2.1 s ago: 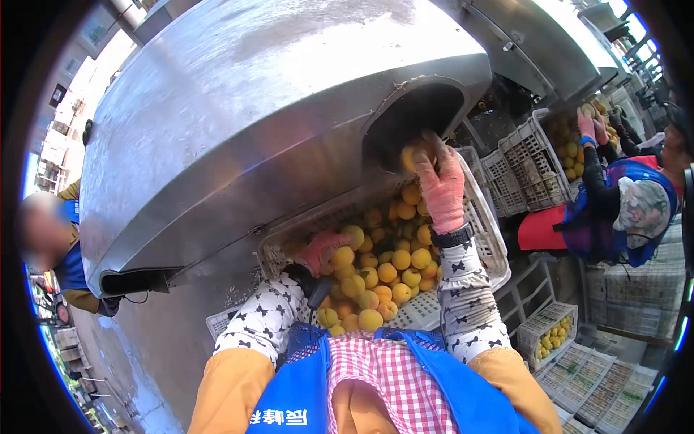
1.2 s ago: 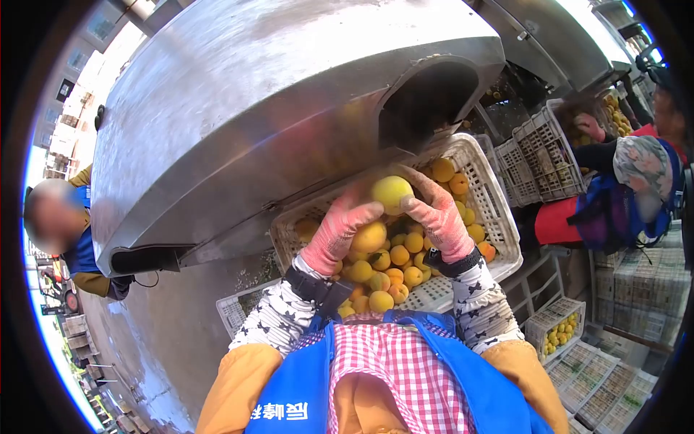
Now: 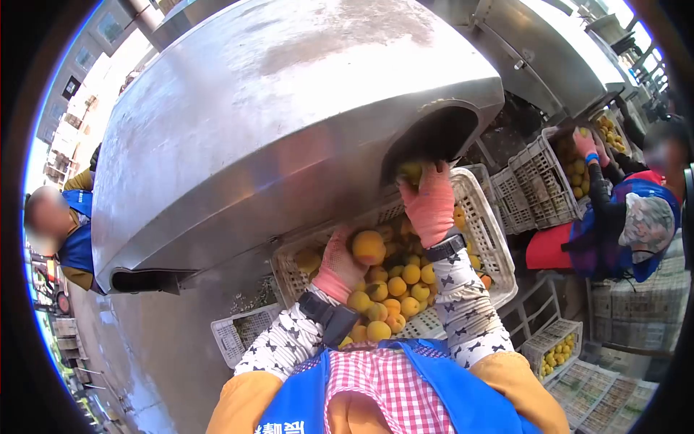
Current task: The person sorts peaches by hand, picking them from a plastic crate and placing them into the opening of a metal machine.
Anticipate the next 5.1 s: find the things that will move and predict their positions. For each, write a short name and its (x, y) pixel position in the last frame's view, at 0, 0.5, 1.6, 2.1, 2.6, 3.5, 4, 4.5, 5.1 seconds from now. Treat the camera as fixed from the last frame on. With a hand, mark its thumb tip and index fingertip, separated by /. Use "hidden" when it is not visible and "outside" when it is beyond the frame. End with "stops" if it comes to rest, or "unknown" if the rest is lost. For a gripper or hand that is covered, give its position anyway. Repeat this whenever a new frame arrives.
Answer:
blushed yellow peach: hidden hidden hidden (370, 242) (416, 169) hidden hidden hidden hidden
yellow peach: hidden hidden hidden hidden hidden (369, 278) (357, 256) (384, 244) (409, 156)
left hand: (380, 256)/(368, 225) (359, 251)/(362, 239) (368, 288)/(357, 276) (375, 300)/(367, 277) (365, 295)/(363, 276) (367, 239)/(378, 219) (366, 258)/(348, 225) (375, 244)/(384, 219) (322, 245)/(322, 223)
right hand: (400, 179)/(421, 156) (363, 261)/(374, 229) (390, 244)/(392, 229) (369, 253)/(368, 234) (407, 178)/(433, 140) (375, 254)/(391, 211) (399, 150)/(413, 146) (383, 275)/(378, 216) (398, 168)/(418, 145)

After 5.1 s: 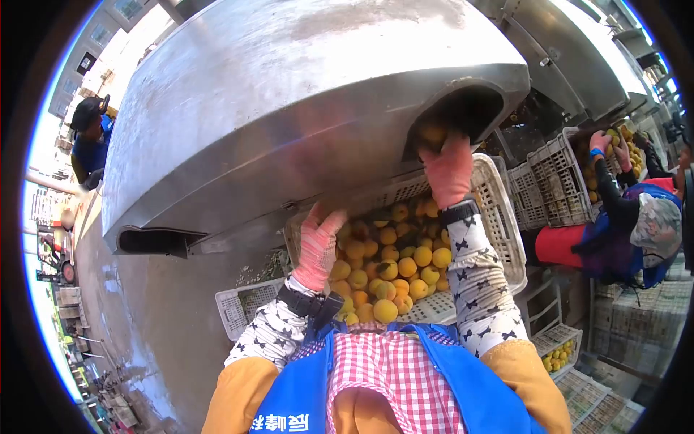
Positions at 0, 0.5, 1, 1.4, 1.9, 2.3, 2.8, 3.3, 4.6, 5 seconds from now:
white plastic crate of peaches: (403, 247) (398, 253) (395, 255) (395, 255) (391, 265) (393, 255) (405, 247) stops
golden peach: hidden hidden (343, 240) (442, 167) (434, 110) hidden hidden hidden hidden hidden
golden peach: hidden hidden hidden hidden hidden hidden (448, 156) (431, 107) hidden hidden
golden peach: hidden hidden hidden hidden hidden hidden hidden hidden (437, 218) (442, 158)
greenish-yellow peach: hidden hidden hidden hidden hidden hidden hidden hidden (403, 214) (395, 199)
orange-yellow peach: hidden hidden hidden hidden hidden hidden hidden hidden (392, 251) (387, 236)
left hand: (339, 213)/(340, 192) (291, 263)/(293, 249) (339, 242)/(339, 225) (349, 241)/(347, 224) (328, 258)/(331, 246) (323, 256)/(327, 243) (351, 279)/(350, 260) (344, 288)/(348, 268) (389, 202)/(419, 206) (382, 192)/(401, 192)
right hand: (421, 146)/(442, 125) (320, 238)/(324, 221) (352, 255)/(351, 219) (428, 177)/(451, 148) (429, 140)/(444, 125) (354, 260)/(359, 243) (433, 171)/(457, 134) (435, 143)/(450, 131) (428, 235)/(450, 193) (431, 169)/(457, 140)

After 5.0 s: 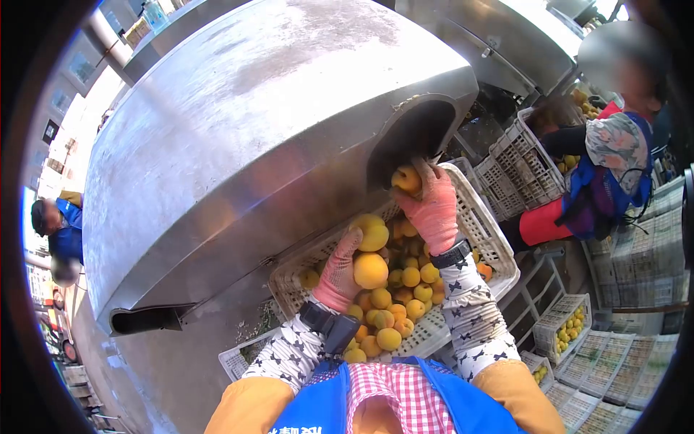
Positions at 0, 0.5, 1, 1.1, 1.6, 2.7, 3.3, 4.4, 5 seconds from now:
greenish-yellow peach: (369, 232) (362, 230) (387, 232) (390, 228) hidden hidden hidden hidden hidden
orange-yellow peach: (370, 270) (357, 270) (381, 276) (381, 276) (372, 257) (396, 179) hidden hidden hidden
left hand: (353, 229)/(373, 224) (340, 231)/(362, 222) (370, 229)/(385, 214) (370, 225)/(388, 215) (381, 244)/(369, 215) (367, 231)/(370, 224) (384, 279)/(379, 263) (393, 295)/(383, 286) (392, 295)/(386, 288)
right hand: (397, 193)/(416, 159) (386, 197)/(394, 177) (376, 252)/(398, 206) (379, 247)/(401, 199) (379, 169)/(392, 145) (387, 191)/(408, 154) (408, 281)/(410, 264) (406, 184)/(402, 151) (389, 178)/(403, 147)

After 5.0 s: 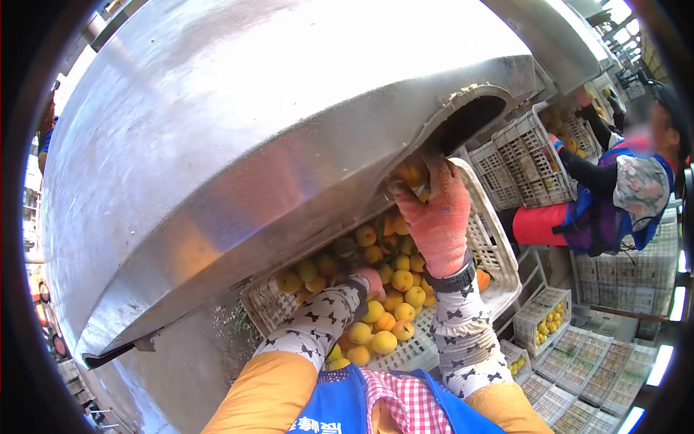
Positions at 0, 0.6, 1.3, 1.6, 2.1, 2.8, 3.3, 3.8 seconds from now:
creased yellow peach: hidden (404, 267) (418, 261) hidden hidden hidden hidden hidden
blushed yellow peach: hidden (377, 291) (365, 245) (356, 240) (401, 263) (393, 161) hidden hidden
golden peach: hidden (352, 298) (367, 294) (356, 287) (373, 288) (369, 268) (396, 255) (405, 168)
left hand: (381, 300)/(373, 290) (379, 295)/(374, 296) (329, 255)/(387, 242) (333, 255)/(366, 239) (413, 296)/(395, 229) (384, 254)/(373, 228) (371, 247)/(386, 233) (378, 254)/(385, 251)
right hand: (397, 186)/(421, 146) (403, 284)/(409, 272) (416, 282)/(443, 232) (388, 171)/(411, 147) (416, 295)/(411, 221) (383, 173)/(405, 134) (389, 280)/(405, 223) (393, 178)/(418, 143)

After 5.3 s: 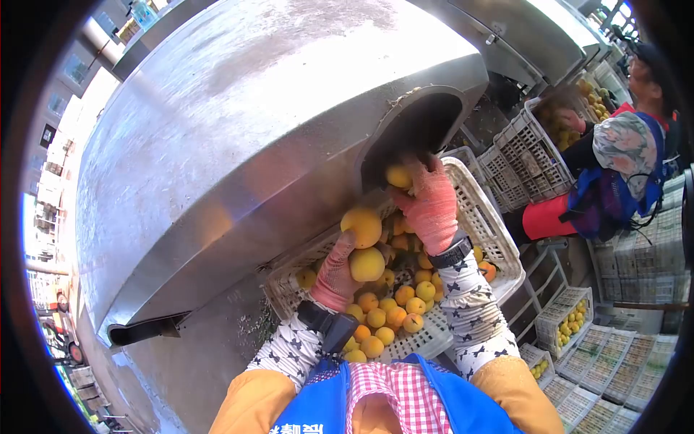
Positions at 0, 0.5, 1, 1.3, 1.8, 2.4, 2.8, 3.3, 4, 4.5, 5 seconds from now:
orange-yellow peach: (361, 227) (364, 228) (403, 197) (391, 137) hidden hidden hidden hidden hidden hidden hidden
yellow peach: (367, 264) (363, 266) (387, 256) (372, 247) (401, 184) hidden hidden hidden hidden hidden hidden
large golden peach: hidden hidden hidden hidden hidden (432, 197) (445, 213) (416, 165) (396, 175) hidden hidden
reddish-orange peach: hidden hidden hidden hidden hidden hidden hidden hidden hidden (419, 219) (405, 227)
greenish-yellow peach: hidden hidden hidden hidden hidden hidden hidden hidden hidden (419, 251) (410, 263)
left hand: (342, 231)/(375, 228) (340, 229)/(364, 219) (382, 214)/(389, 202) (385, 245)/(364, 210) (372, 222)/(386, 214) (399, 253)/(388, 246) (427, 204)/(419, 203) (437, 239)/(423, 222) (437, 258)/(427, 237) (419, 267)/(421, 242) (412, 232)/(434, 231)
right hand: (396, 191)/(408, 152) (392, 188)/(408, 150) (389, 211)/(413, 168) (381, 167)/(406, 134) (387, 208)/(406, 165) (432, 205)/(439, 188) (439, 221)/(444, 189) (401, 176)/(427, 138) (381, 178)/(404, 146) (447, 225)/(447, 211) (436, 234)/(450, 193)

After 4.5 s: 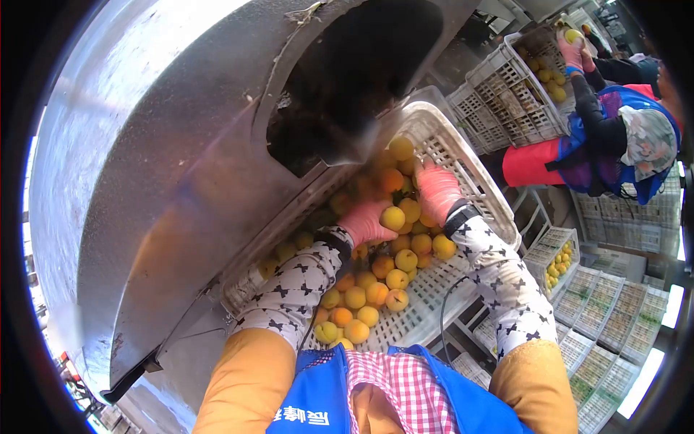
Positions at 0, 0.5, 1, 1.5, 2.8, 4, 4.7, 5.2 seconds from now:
creased yellow peach: hidden (424, 201) (339, 122) hidden hidden hidden hidden hidden
reddish-orange peach: (388, 180) (370, 214) (300, 252) (325, 265) (349, 152) hidden hidden hidden
greenish-yellow peach: (393, 218) (383, 263) (328, 298) (329, 321) (320, 273) hidden hidden hidden
yellow peach: hidden hidden hidden hidden hidden hidden (389, 211) (399, 224)
left hand: (395, 239)/(394, 206) (380, 227)/(410, 208) (299, 261)/(335, 233) (296, 273)/(349, 239) (310, 243)/(324, 220) (331, 228)/(330, 227) (389, 237)/(382, 212) (360, 217)/(381, 208)
right hand: (423, 184)/(421, 167) (414, 219)/(429, 158) (310, 129)/(350, 86) (343, 302)/(317, 213) (339, 175)/(363, 119) (368, 116)/(380, 82) (395, 227)/(390, 194) (389, 247)/(405, 180)

